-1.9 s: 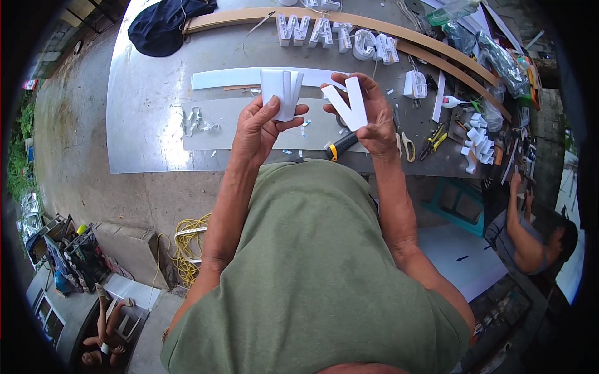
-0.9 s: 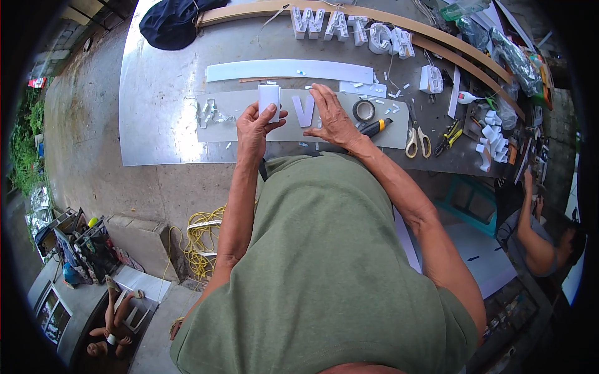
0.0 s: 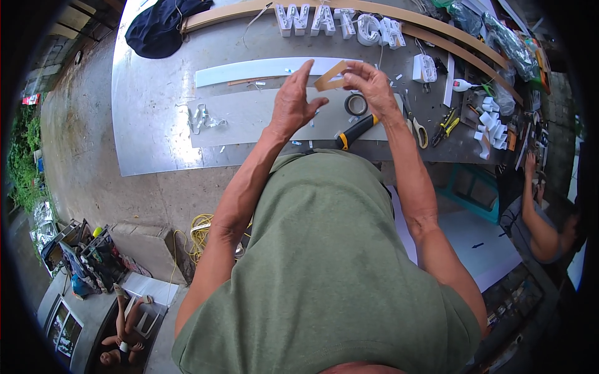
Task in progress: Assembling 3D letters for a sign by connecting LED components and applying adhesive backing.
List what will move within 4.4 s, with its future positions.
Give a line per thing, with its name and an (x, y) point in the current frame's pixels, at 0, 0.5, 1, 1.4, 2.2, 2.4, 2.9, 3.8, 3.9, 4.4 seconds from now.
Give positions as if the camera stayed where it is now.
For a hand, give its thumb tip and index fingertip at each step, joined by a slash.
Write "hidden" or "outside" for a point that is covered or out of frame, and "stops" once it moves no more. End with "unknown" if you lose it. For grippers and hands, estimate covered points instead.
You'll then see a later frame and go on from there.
white 3D letter V shell with brown paper face: (331, 79) (349, 66) stops
string of small white LED modules: (205, 119) (205, 119) (204, 114) (206, 110) (254, 119) (243, 127) (214, 146) (229, 104) (235, 105) (230, 108)
left hand: (320, 95)/(311, 68) (291, 123)/(288, 100) (218, 114)/(211, 119) (228, 117)/(223, 121) (240, 135)/(239, 127) (236, 136)/(237, 131) (217, 136)/(223, 135) (208, 100)/(221, 96) (208, 102)/(220, 97) (212, 104)/(211, 93)
right hand: (347, 74)/(344, 64) (367, 58)/(366, 49) (384, 97)/(382, 91) (339, 98)/(335, 94) (255, 103)/(251, 104) (253, 111)/(244, 108) (228, 132)/(223, 129) (257, 91)/(249, 78) (256, 93)/(246, 81) (257, 111)/(251, 103)

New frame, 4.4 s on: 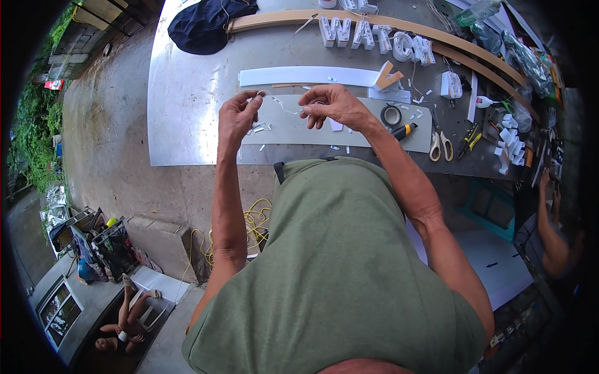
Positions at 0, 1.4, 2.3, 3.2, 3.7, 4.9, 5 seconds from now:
string of small white LED modules: (281, 106) (315, 102) (309, 109) (312, 112) (308, 112) (306, 117) (303, 115)
left hand: (261, 101)/(259, 90) (317, 111)/(314, 96) (298, 101)/(299, 97) (318, 113)/(318, 110) (320, 111)/(320, 114) (323, 123)/(300, 86) (322, 118)/(307, 92)
right hand: (305, 112)/(298, 104) (324, 101)/(323, 98) (328, 96)/(323, 100) (329, 112)/(328, 105) (329, 115)/(329, 110) (312, 110)/(313, 105) (318, 105)/(319, 105)

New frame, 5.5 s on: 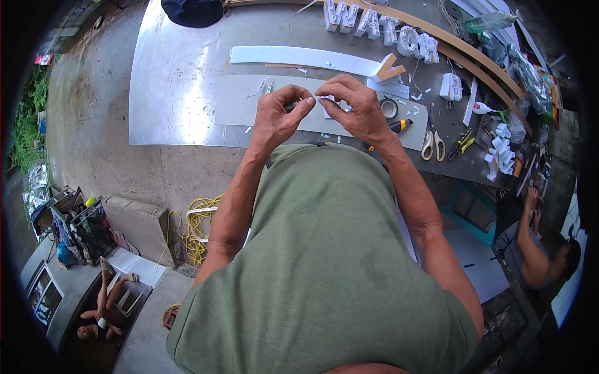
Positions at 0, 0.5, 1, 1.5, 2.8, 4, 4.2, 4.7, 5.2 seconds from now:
string of small white LED modules: (307, 100) (307, 104) (299, 100) (285, 112) (282, 115) (282, 99) stops
short thin lead wire: hidden hidden hidden hidden (446, 19) (368, 25) (336, 53) (324, 94) (325, 101)
left hand: (311, 100)/(309, 100) (314, 105)/(311, 104) (285, 80)/(288, 80) (271, 83)/(272, 86) (274, 85)/(273, 86) (308, 61)/(306, 34) (324, 54)/(323, 41) (320, 73)/(322, 71) (321, 78)/(323, 77)
right hand: (323, 101)/(321, 93) (325, 105)/(324, 101) (381, 59)/(375, 49) (454, 30)/(453, 28) (446, 24)/(448, 24) (366, 46)/(363, 44) (342, 72)/(342, 70) (328, 77)/(330, 72) (331, 82)/(330, 76)

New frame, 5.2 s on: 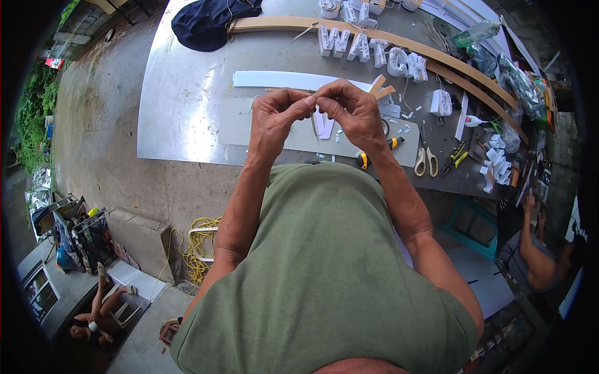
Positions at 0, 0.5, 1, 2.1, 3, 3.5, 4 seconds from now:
short thin lead wire: (314, 122) (286, 126) (290, 117) (304, 169) (332, 151) (328, 153) (297, 127)
left hand: (310, 100)/(313, 100) (283, 98)/(286, 98) (285, 97)/(288, 97) (315, 157)/(315, 159) (262, 105)/(252, 108) (261, 95)/(257, 92) (297, 107)/(277, 76)
right hand: (319, 104)/(319, 99) (315, 112)/(316, 98) (308, 125)/(314, 122) (324, 155)/(324, 151) (356, 148)/(356, 144) (351, 147)/(353, 142) (307, 128)/(310, 126)

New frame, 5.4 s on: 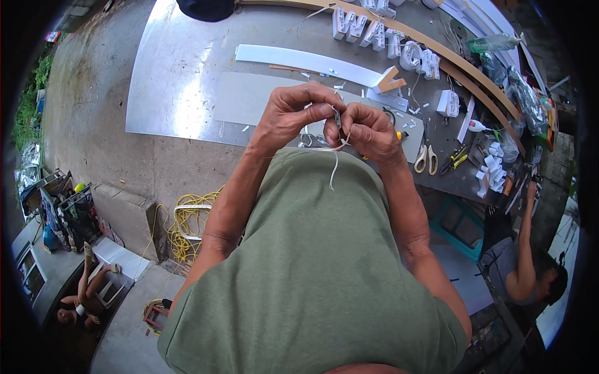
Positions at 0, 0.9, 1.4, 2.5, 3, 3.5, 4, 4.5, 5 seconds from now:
string of small white LED modules: (323, 136) (329, 108) (330, 116) (337, 124) (334, 130) (333, 120) (329, 136) (329, 126) (327, 124)
short thin lead wire: (338, 154) (353, 118) (359, 116) (357, 116) (354, 120) (348, 137) (343, 137) (346, 128) (346, 131)
left hand: (329, 108)/(338, 102) (342, 106)/(343, 100) (352, 117)/(352, 112) (349, 119)/(352, 112) (347, 123)/(353, 118) (344, 125)/(345, 122) (348, 130)/(349, 126) (341, 127)/(344, 123) (341, 132)/(341, 128)
right hand: (360, 127)/(349, 129) (364, 122)/(367, 115) (365, 121)/(365, 117) (359, 120)/(364, 118) (358, 121)/(360, 118) (361, 129)/(361, 117) (359, 134)/(361, 126) (354, 131)/(352, 124) (352, 137)/(357, 131)

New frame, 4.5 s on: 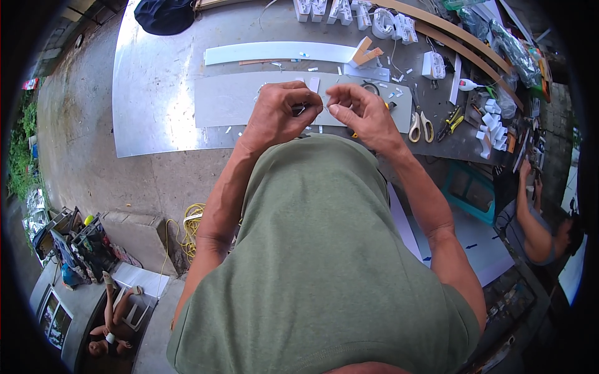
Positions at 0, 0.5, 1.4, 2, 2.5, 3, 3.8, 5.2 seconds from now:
string of small white LED modules: (301, 110) (300, 109) (298, 110) (297, 108) (300, 113) (298, 108) (303, 99) (297, 71)
short thin lead wire: (323, 108) (323, 112) (323, 116) (320, 113) (322, 116) (321, 114) (324, 103) (318, 73)
left hand: (317, 109)/(319, 105) (318, 114)/(318, 110) (319, 115)/(317, 112) (314, 113)/(315, 110) (317, 117)/(318, 114) (315, 113)/(317, 109) (319, 104)/(319, 103) (313, 73)/(312, 76)
right hand: (332, 111)/(329, 103) (331, 117)/(334, 109) (333, 117)/(332, 111) (329, 120)/(328, 106) (328, 118)/(329, 114) (329, 118)/(327, 106) (333, 108)/(332, 98) (327, 78)/(323, 64)

